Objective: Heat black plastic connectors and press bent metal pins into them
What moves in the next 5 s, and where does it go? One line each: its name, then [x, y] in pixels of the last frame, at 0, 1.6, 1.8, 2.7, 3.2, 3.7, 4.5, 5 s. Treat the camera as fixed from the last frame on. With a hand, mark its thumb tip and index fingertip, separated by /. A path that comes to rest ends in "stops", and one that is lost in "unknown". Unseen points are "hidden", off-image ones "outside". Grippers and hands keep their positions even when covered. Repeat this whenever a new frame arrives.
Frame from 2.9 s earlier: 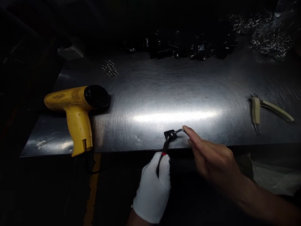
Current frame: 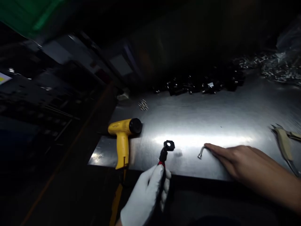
red and black handled cutting pliers: [162, 163] outside [214, 179] [190, 174] [189, 166] [184, 161] [189, 157] [192, 155]
L-shaped hex key: [204, 146] hidden [198, 142] [206, 152] [212, 153] [209, 151] stops
small flanged metal insert: [199, 156] hidden [199, 153] [200, 157] [204, 156] [206, 151] [206, 149] [206, 147]
left hand: [163, 164]/[170, 178] outside [204, 192]/[207, 172] [183, 183]/[182, 173] [186, 174]/[181, 171] [183, 168]/[177, 174] unknown

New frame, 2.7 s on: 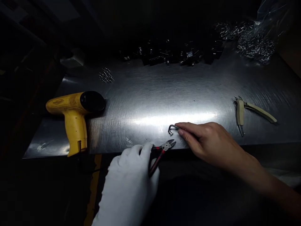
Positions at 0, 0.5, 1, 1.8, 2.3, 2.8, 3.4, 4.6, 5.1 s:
red and black handled cutting pliers: [160, 151] [160, 143] [154, 139] [159, 135] [162, 132] [162, 126] [165, 129] [147, 133] [147, 143]
L-shaped hex key: [177, 128] [184, 128] [182, 127] [183, 124] [182, 125] [180, 125] [181, 124] [174, 104] [174, 104]
beige handled cutters: [248, 111] [248, 111] [248, 111] [248, 111] [248, 111] [248, 111] [248, 111] hidden [165, 125]
small flanged metal insert: [171, 134] [174, 131] [176, 126] [177, 125] [177, 123] [178, 124] [180, 121] [145, 113] [144, 126]
left hand: [152, 161]/[152, 151] [155, 152]/[151, 150] [152, 147]/[146, 153] unknown
right hand: [182, 133]/[174, 126] [187, 133]/[179, 130] [187, 130]/[179, 126] [190, 130]/[182, 121] [191, 130]/[181, 121] [191, 130]/[181, 123] [191, 130]/[182, 120] unknown

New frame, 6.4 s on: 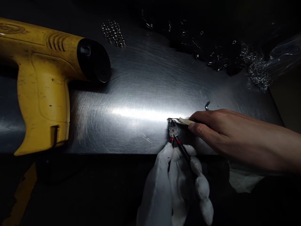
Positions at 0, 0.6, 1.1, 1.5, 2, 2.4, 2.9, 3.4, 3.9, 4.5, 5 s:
red and black handled cutting pliers: [175, 141] [172, 141] [171, 141] [171, 140] [171, 139] [169, 140] [169, 142] [170, 142] [171, 141] [173, 141] [167, 141]
beige handled cutters: [188, 122] [185, 121] [183, 120] [182, 119] [181, 119] [179, 117] [179, 116] [180, 116] [180, 117] [183, 116] [182, 119]
left hand: [178, 147]/[196, 153] [170, 143]/[189, 148] [168, 143]/[183, 143] unknown

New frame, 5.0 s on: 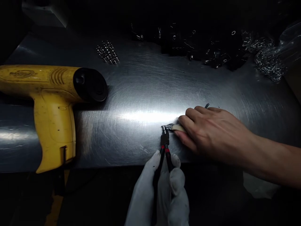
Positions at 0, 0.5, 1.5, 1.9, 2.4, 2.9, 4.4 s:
beige handled cutters: [178, 127] [177, 127] [178, 123] [173, 132] [171, 128] [176, 130] [186, 120]
small flanged metal insert: [164, 128] [164, 128] [164, 128] [164, 128] [164, 129] [164, 129] [171, 130]
left hand: [161, 162]/[171, 159] [160, 163]/[169, 158] [163, 158]/[177, 164] [163, 159]/[177, 164] [161, 154]/[178, 162] [162, 158]/[179, 162] [171, 152]/[183, 165]
right hand: [179, 130]/[185, 126] [180, 133]/[183, 123] [172, 127]/[169, 127] [172, 125]/[168, 126] [173, 124]/[170, 127] [174, 128]/[168, 128] [189, 125]/[175, 129]

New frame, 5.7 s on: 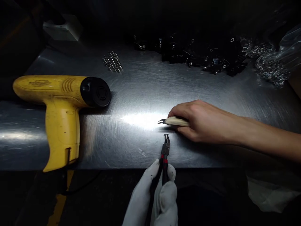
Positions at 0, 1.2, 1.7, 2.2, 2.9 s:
beige handled cutters: [179, 122] [177, 130] [177, 131] [177, 130] [174, 131]
left hand: [154, 173]/[161, 168] [151, 180]/[158, 165] [157, 191]/[159, 166] [158, 201]/[157, 171] [162, 161]/[181, 177]
right hand: [177, 126]/[173, 125] [183, 119]/[172, 118] [184, 120]/[172, 120] [181, 119]/[171, 119] [179, 122]/[176, 123]

